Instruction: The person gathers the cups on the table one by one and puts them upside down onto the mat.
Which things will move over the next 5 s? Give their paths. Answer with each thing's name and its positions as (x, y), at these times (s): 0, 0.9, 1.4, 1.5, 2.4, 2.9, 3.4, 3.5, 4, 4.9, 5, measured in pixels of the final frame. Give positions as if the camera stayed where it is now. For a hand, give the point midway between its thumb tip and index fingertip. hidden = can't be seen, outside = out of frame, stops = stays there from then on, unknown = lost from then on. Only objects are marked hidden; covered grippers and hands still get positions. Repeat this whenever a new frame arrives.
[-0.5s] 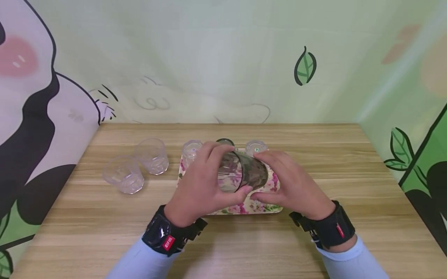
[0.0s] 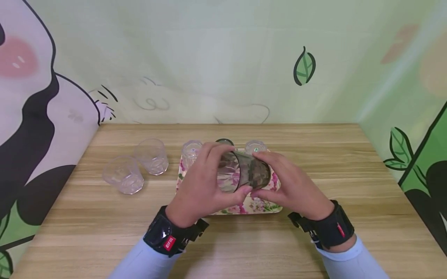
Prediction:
smoky gray glass cup: (244, 171) (244, 170) (244, 168) (245, 168) (258, 171) (261, 173) (259, 178) (259, 179) (256, 183) stops
left hand: (238, 166) (233, 163) (228, 162) (227, 161) (221, 163) (217, 163) stops
right hand: (249, 172) (253, 171) (255, 169) (255, 167) (257, 164) (256, 166) (252, 171) (251, 171) (247, 174) stops

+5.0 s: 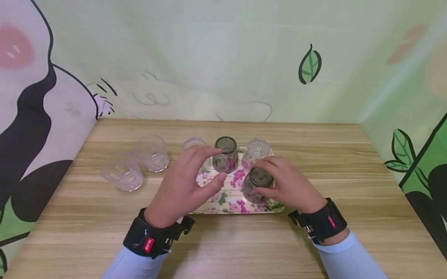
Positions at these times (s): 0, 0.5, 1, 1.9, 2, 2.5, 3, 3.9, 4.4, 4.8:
left hand: (221, 162) (221, 162) (223, 161) (228, 166) (229, 167) (220, 164) (198, 154) (179, 144) (172, 144) (167, 143)
right hand: (248, 176) (249, 174) (257, 165) (256, 167) (257, 166) (257, 167) (256, 167) stops

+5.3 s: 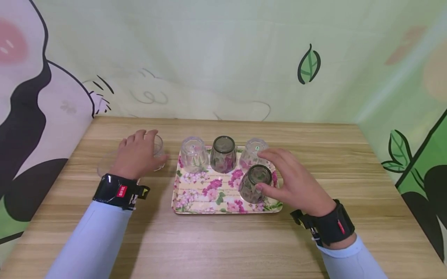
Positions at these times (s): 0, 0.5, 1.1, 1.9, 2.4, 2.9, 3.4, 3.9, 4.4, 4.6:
clear faceted glass cup: (155, 150) (155, 151) (155, 150) (152, 145) (149, 140) (160, 144) (174, 151) (199, 163) (223, 174) (234, 176)
left hand: (163, 143) (161, 142) (160, 145) (162, 140) (154, 136) (160, 137) (172, 142) (191, 154) (208, 164) (215, 166)

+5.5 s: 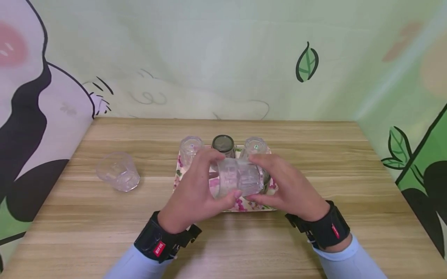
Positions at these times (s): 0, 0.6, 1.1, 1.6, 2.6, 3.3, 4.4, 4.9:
clear faceted glass cup: (239, 177) (234, 175) (234, 174) (235, 171) (223, 174) (219, 178) stops
left hand: (229, 172) (221, 166) (206, 158) (204, 155) (200, 150) (201, 151) (207, 155) (212, 155)
right hand: (246, 177) (243, 177) (242, 175) (238, 169) (218, 172) (214, 175) (221, 168) (236, 162)

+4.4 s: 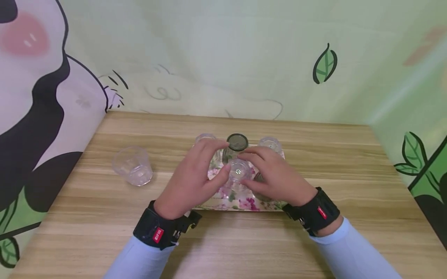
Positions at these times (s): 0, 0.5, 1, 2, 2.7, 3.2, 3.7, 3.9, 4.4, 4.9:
left hand: (226, 154) (230, 154) (231, 155) (231, 156) (229, 155) (228, 155) (207, 149) (193, 149) (172, 149) (157, 150)
right hand: (236, 167) (252, 162) (263, 159) (263, 160) stops

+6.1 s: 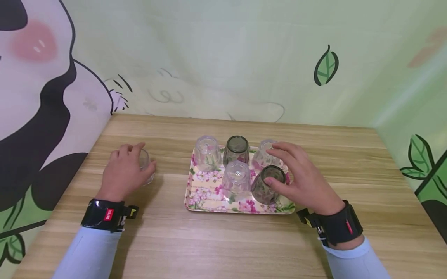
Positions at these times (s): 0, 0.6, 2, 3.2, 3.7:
clear faceted glass cup: (143, 164) (145, 164) (172, 165) (251, 176) (261, 177)
left hand: (153, 153) (152, 155) (169, 148) (218, 153) (230, 158)
right hand: (262, 164) (262, 164) (260, 165) (256, 169) (253, 172)

